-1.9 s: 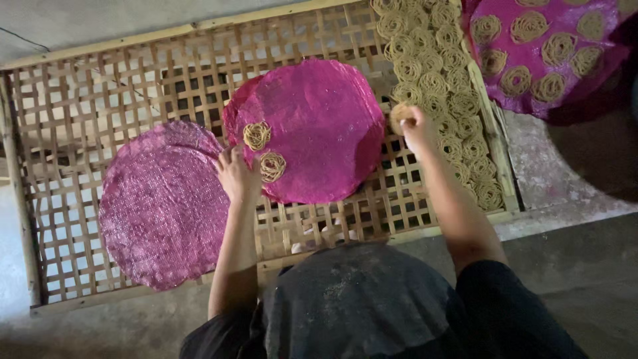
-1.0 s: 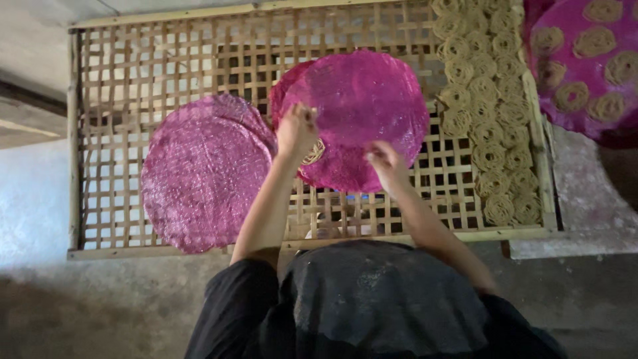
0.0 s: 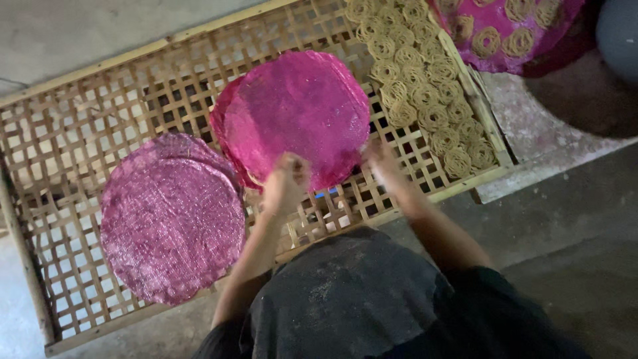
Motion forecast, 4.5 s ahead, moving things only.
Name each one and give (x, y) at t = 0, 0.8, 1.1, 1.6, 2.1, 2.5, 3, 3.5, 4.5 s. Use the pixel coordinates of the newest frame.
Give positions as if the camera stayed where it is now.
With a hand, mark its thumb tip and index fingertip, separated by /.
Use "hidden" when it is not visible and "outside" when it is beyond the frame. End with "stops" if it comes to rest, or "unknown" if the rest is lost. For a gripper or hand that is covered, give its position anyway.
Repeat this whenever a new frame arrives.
round pink plastic sheet: (297, 120) (298, 119) (277, 88) (165, 206) (176, 222) (171, 224) stops
coiled dough nest: (297, 170) (416, 131) (414, 133) (414, 133) (414, 133) (414, 133) (414, 133) (414, 133) hidden
coiled dough nest: hidden hidden (343, 143) (338, 144) (395, 123) (422, 157) (425, 157) (425, 157) hidden
coiled dough nest: hidden hidden (312, 161) (312, 161) (312, 161) (312, 161) (312, 162) (418, 181) hidden
left hand: (307, 173)/(304, 166) (318, 183)/(320, 175) (254, 145)/(253, 140) (133, 275)/(130, 254) (136, 277)/(122, 283) (305, 172)/(306, 149) (319, 161)/(308, 144) (356, 190)/(356, 173) (312, 175)/(309, 166)
right hand: (362, 142)/(362, 140) (415, 134)/(428, 116) (404, 139)/(412, 120) (334, 157)/(343, 142) (409, 114)/(404, 111) (429, 152)/(434, 144) (393, 169)/(394, 168) (426, 182)/(423, 170) (337, 128)/(339, 121)

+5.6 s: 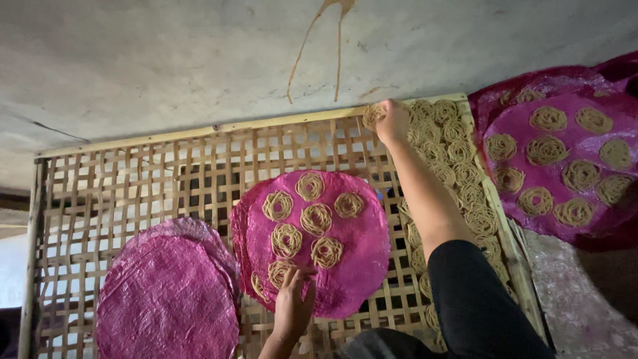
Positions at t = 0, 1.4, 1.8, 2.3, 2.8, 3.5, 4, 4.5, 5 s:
round pink plastic sheet: (316, 242) (316, 242) (281, 236) (276, 232) stops
coiled dough nest: (310, 185) (376, 142) stops
coiled dough nest: (349, 205) (349, 205) (336, 202) (321, 199) (368, 173) (382, 160) stops
coiled dough nest: (316, 218) (316, 218) (316, 218) (316, 218) (316, 218) (289, 204) (386, 179) stops
coiled dough nest: (277, 205) (277, 205) (277, 205) (277, 205) (277, 205) (277, 205) (277, 205) (247, 192) (264, 187)
left hand: (310, 283)/(312, 273) (250, 214)/(236, 192) (220, 204)/(214, 189) (323, 190)/(314, 183) (303, 202)/(296, 180) (297, 208)/(297, 204) (246, 195)/(227, 186) (247, 192)/(232, 186) (272, 185)/(269, 181)
right hand: (380, 111)/(380, 99) (376, 133)/(383, 124) (378, 136)/(384, 120) (343, 206)/(342, 196) (364, 160)/(358, 159) (319, 214)/(313, 216) (388, 177)/(391, 171) (353, 198)/(357, 184) (314, 217)/(313, 208)

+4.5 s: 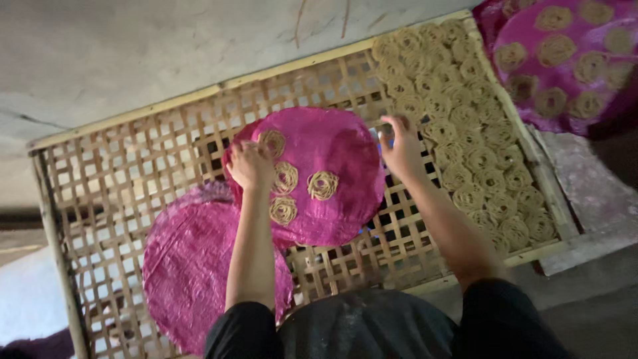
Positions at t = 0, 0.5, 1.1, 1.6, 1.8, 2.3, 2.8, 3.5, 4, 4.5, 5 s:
round pink plastic sheet: (314, 177) (314, 177) (314, 177) (314, 177) (314, 177) (314, 177) (314, 177) (316, 175) (328, 189) (329, 187) (267, 221)
coiled dough nest: (270, 144) (287, 135) (412, 126) (414, 131) (414, 131) hidden hidden hidden hidden hidden hidden
coiled dough nest: (322, 184) (322, 184) (325, 182) (359, 202) (395, 174) (421, 144) (420, 151) (420, 151) hidden hidden hidden
coiled dough nest: (284, 177) (284, 177) (284, 177) (284, 177) (284, 177) (283, 176) (375, 193) (426, 170) (426, 170) (426, 170) hidden
coiled dough nest: (282, 209) (282, 209) (282, 209) (282, 209) (282, 209) (282, 209) (282, 209) (375, 215) (344, 239) (443, 200) (453, 193)
left hand: (268, 146)/(251, 144) (293, 133)/(288, 131) (331, 184)/(320, 167) (358, 212)/(358, 196) (325, 192)/(316, 174) (276, 170)/(271, 169) (332, 208)/(322, 182) (298, 213)/(296, 211) (320, 230)/(299, 199) (292, 200)/(267, 175) (192, 240)/(198, 209)
right hand: (378, 130)/(382, 114) (341, 157)/(338, 149) (414, 124)/(414, 109) (366, 189)/(352, 196) (398, 171)/(388, 175) (414, 146)/(424, 125) (384, 188)/(371, 201) (370, 209)/(372, 196) (354, 236)/(347, 233) (456, 196)/(454, 190) (431, 192)/(460, 172)

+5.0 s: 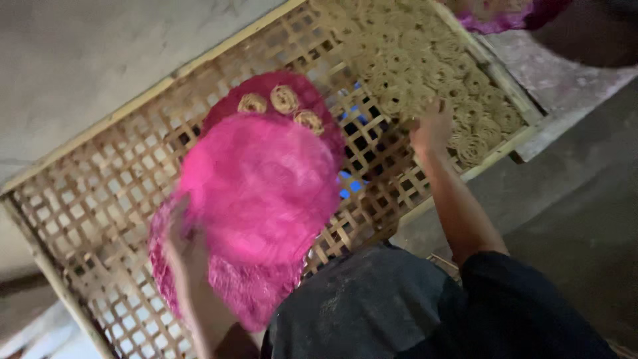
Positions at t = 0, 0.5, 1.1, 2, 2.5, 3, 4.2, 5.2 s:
round pink plastic sheet: (259, 187) (202, 292) (192, 287) stops
coiled dough nest: hidden (311, 157) (338, 133) (424, 134) (424, 134) (424, 134) hidden hidden
coiled dough nest: hidden (278, 163) (277, 162) (370, 185) (433, 153) (440, 155) hidden hidden
coiled dough nest: hidden (295, 190) (295, 190) (295, 190) (293, 196) (365, 206) hidden hidden
coiled dough nest: (308, 123) (308, 123) (308, 123) (308, 123) (308, 123) (308, 123) (307, 131) (290, 17)
left hand: (192, 228)/(189, 196) (168, 339)/(131, 336) (278, 166)/(270, 150) (365, 193)/(357, 174) (289, 197)/(283, 180) (356, 208)/(348, 198) (273, 196)/(269, 187) (289, 110)/(280, 93)
right hand: (405, 125)/(425, 96) (310, 170)/(316, 157) (341, 119)/(342, 121) (383, 166)/(369, 172) (434, 151)/(435, 137) (372, 196)/(358, 196) (308, 150)/(312, 141) (288, 7)/outside

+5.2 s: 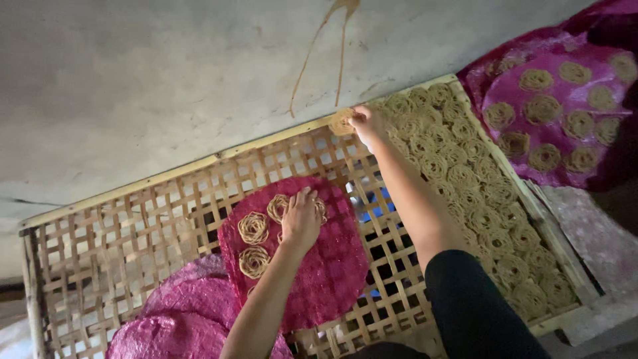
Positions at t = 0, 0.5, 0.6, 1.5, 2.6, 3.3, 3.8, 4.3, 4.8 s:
round crimson plastic sheet: (294, 252) (294, 252) (294, 252) (294, 252) (294, 252) (281, 254) (284, 252) (286, 252) (285, 247)
coiled dough nest: (316, 209) (315, 213) (317, 211) (362, 138) stops
coiled dough nest: (280, 207) (280, 207) (280, 207) (283, 210) (364, 156) (371, 156) stops
coiled dough nest: (253, 227) (253, 227) (253, 227) (253, 227) (253, 227) (356, 183) (374, 178) (380, 177) (380, 177)
coiled dough nest: (254, 261) (254, 261) (254, 261) (254, 261) (254, 261) (254, 261) (254, 261) (336, 223) (387, 196)
left hand: (320, 210)/(315, 191) (316, 210)/(309, 196) (325, 209)/(317, 196) (279, 212)/(269, 203) (236, 236)/(226, 232) (220, 238)/(213, 231) (231, 261)/(220, 253) (235, 262)/(237, 249) (252, 297)/(250, 294)
right hand: (343, 114)/(345, 104) (356, 124)/(355, 108) (335, 168)/(347, 175) (365, 143)/(364, 119) (351, 164)/(355, 142) (353, 181)/(355, 172) (367, 184)/(367, 167) (341, 217)/(339, 214) (387, 195)/(399, 176)

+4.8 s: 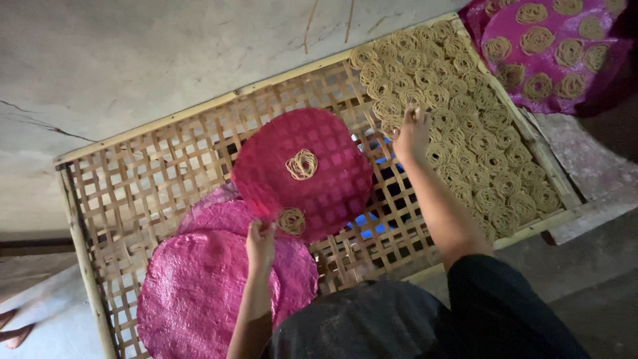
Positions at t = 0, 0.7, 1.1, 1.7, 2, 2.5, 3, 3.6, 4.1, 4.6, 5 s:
round crimson plastic sheet: (302, 175) (301, 178) (298, 179) (309, 191) (233, 240) (213, 267) (232, 274) (234, 260) (237, 263) (374, 187) (593, 140)
stack of shiny purple-pink sheets: (219, 194) (219, 194) (219, 194) (219, 194) (219, 194) (219, 194) (260, 193) (252, 187) (265, 197) (416, 227) (553, 195)
coiled dough nest: (291, 221) (393, 150) (405, 146) (405, 144) (405, 144) hidden hidden hidden hidden hidden hidden
coiled dough nest: (302, 165) (302, 165) (302, 165) (344, 178) (404, 170) stops
left hand: (272, 224)/(270, 224) (268, 217)/(259, 209) (262, 188)/(255, 182) (283, 200)/(287, 197) (186, 285)/(190, 280) (172, 290)/(137, 294) (186, 303)/(166, 297) (195, 297)/(165, 307) (204, 292)/(170, 302) unknown
right hand: (394, 125)/(405, 105) (394, 145)/(389, 145) (410, 136)/(420, 124) (351, 171)/(348, 173) (403, 168)/(404, 170) (400, 174)/(418, 151) (294, 248)/(295, 232) (268, 217)/(266, 190) (267, 216)/(266, 196) (420, 166)/(414, 169) outside

